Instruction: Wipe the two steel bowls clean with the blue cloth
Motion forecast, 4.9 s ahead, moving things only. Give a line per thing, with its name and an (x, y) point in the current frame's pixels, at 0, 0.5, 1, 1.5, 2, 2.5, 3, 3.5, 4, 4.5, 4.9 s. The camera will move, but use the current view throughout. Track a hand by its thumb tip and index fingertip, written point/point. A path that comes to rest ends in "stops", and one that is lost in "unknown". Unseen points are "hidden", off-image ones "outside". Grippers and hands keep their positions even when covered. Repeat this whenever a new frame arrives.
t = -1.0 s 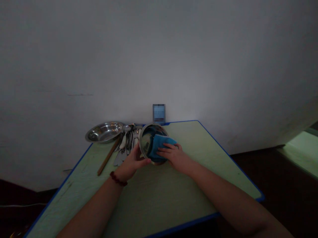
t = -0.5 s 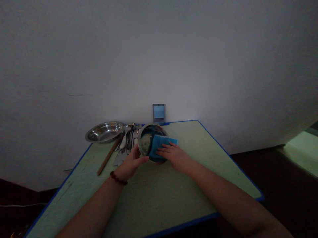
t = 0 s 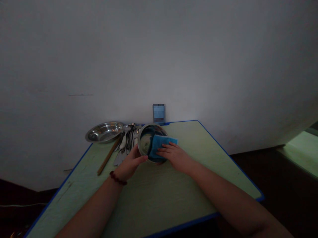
left hand: (149, 156)/(150, 141) (148, 155)/(150, 140) (148, 155)/(150, 143) (146, 155)/(150, 143) (144, 154)/(149, 144) (144, 152)/(148, 144) (143, 152)/(147, 146) (142, 151)/(148, 145) (142, 150)/(148, 144) stops

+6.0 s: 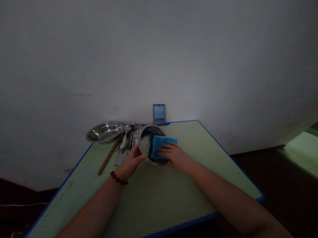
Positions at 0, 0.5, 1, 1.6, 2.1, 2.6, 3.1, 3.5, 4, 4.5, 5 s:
left hand: (147, 154)/(151, 143) (149, 158)/(151, 139) (149, 157)/(151, 140) (148, 156)/(150, 140) (148, 155)/(151, 141) (145, 153)/(149, 141) (144, 151)/(147, 140) (142, 150)/(148, 141) (141, 149)/(148, 142) stops

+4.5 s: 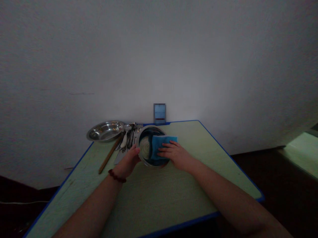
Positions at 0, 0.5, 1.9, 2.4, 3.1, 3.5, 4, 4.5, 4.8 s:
left hand: (141, 147)/(148, 144) (141, 147)/(149, 143) (143, 149)/(151, 143) (147, 155)/(152, 142) (150, 160)/(152, 141) (151, 158)/(152, 141) (151, 158)/(151, 140) stops

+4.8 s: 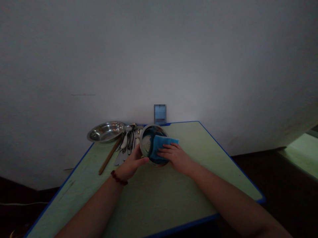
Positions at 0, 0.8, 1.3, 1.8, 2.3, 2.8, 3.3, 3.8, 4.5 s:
left hand: (149, 158)/(151, 140) (147, 156)/(153, 143) (147, 155)/(153, 144) (146, 155)/(152, 145) (146, 155)/(152, 146) (146, 155)/(152, 143) (145, 154)/(152, 147) (144, 153)/(151, 148) (144, 153)/(152, 145)

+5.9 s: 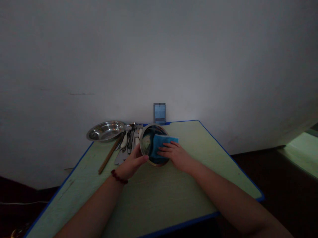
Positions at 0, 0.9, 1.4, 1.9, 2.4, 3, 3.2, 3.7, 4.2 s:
left hand: (150, 156)/(153, 140) (146, 153)/(151, 143) (145, 152)/(150, 141) (144, 150)/(150, 142) (143, 149)/(149, 143) (143, 149)/(150, 142) (142, 148)/(150, 142) (142, 148)/(149, 144) (140, 148)/(149, 144)

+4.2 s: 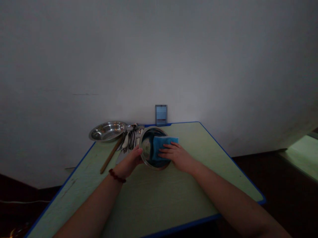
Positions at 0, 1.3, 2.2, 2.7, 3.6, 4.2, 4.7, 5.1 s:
left hand: (143, 148)/(152, 144) (142, 147)/(153, 147) (143, 146)/(153, 145) (146, 148)/(153, 144) (150, 154)/(154, 142) (153, 156)/(155, 141) (153, 155)/(155, 141) (151, 154)/(155, 143)

